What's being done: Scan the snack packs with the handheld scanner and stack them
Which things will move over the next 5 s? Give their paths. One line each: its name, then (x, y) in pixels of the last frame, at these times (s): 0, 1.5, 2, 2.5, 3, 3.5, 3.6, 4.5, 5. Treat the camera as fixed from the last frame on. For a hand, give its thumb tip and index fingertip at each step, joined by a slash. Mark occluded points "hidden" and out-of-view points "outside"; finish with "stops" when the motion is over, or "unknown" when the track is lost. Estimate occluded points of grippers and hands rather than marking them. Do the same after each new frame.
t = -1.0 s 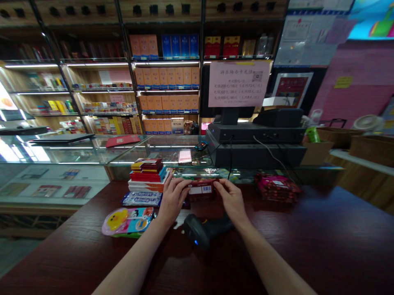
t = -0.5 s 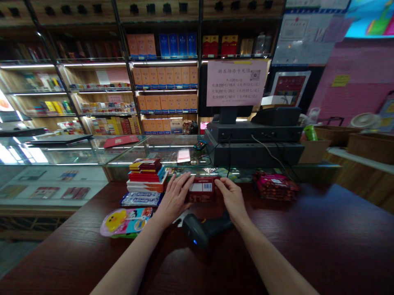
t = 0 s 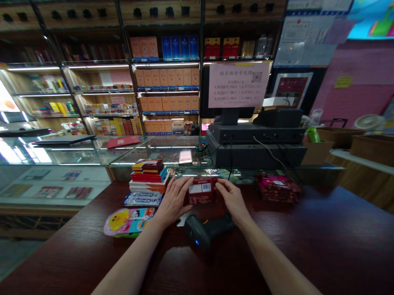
red and teal snack pack: (201, 190) (181, 180) (181, 179) (182, 179) (183, 179) (187, 180) (188, 181) (206, 190) (206, 188)
black handheld barcode scanner: (205, 229) (211, 206) (214, 199) (213, 201) (201, 229) stops
left hand: (190, 202)/(193, 178) (174, 190)/(175, 171) (174, 189)/(175, 171) (174, 189)/(175, 172) (176, 189)/(176, 172) (179, 191)/(179, 174) (180, 192)/(181, 174) (190, 198)/(194, 180) (193, 196)/(184, 170)
right hand: (215, 182)/(213, 181) (218, 219)/(212, 195) (221, 213)/(215, 195) (221, 215)/(214, 197) (214, 245)/(202, 216) (210, 229)/(203, 208) (211, 215)/(205, 199) (217, 195)/(221, 197) (219, 194)/(222, 196)

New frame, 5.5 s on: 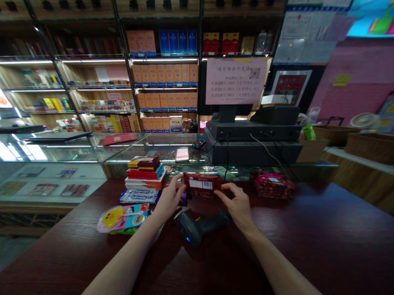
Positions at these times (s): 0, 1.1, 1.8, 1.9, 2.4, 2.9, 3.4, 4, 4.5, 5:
red and teal snack pack: (202, 185) (201, 187) (202, 185) (202, 185) (220, 181) (263, 179) (276, 172) (272, 173) stops
left hand: (185, 186)/(185, 178) (180, 186)/(185, 187) (183, 189)/(187, 189) (184, 190)/(187, 189) (203, 184)/(207, 184) (243, 180)/(248, 180) (262, 172)/(267, 173) (260, 172)/(263, 173) stops
right hand: (216, 189)/(218, 192) (221, 190)/(216, 186) (216, 200)/(216, 180) (216, 199)/(217, 180) (236, 196)/(236, 177) (282, 195)/(279, 177) (295, 188)/(291, 172) (289, 186)/(285, 172) stops

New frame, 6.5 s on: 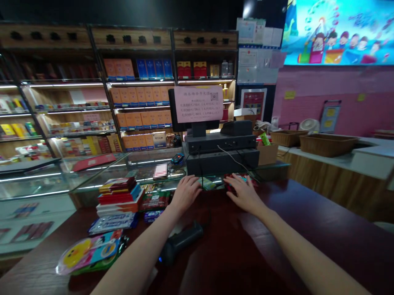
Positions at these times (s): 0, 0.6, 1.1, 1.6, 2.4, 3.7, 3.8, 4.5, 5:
green and red snack pack: (156, 199) (156, 199) (156, 199) (156, 199) (161, 201) (166, 201) (167, 201) (170, 194) (173, 200)
left hand: (201, 190)/(201, 186) (168, 195)/(169, 192) (151, 203)/(152, 201) (148, 206)/(151, 203) (152, 209)/(154, 202) (156, 210)/(159, 200) (157, 210)/(159, 198) (157, 208)/(162, 196) (154, 210)/(163, 204)
right hand: (229, 192)/(223, 181) (199, 201)/(192, 189) (176, 209)/(170, 196) (167, 212)/(164, 202) (175, 210)/(169, 203) (177, 212)/(172, 199) (178, 213)/(173, 198) (186, 206)/(178, 196) (187, 207)/(182, 201)

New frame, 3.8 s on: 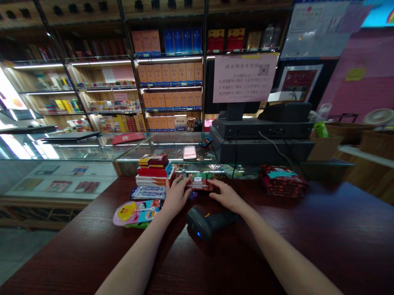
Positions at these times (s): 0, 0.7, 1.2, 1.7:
green and red snack pack: (199, 182) (207, 176) (213, 182) (209, 189)
left hand: (190, 189)/(192, 178) (194, 187)/(200, 176) (194, 189)/(202, 184) (195, 187)/(196, 179)
right hand: (211, 195)/(205, 180) (224, 190)/(217, 179) (229, 192)/(223, 184) (224, 192)/(223, 192)

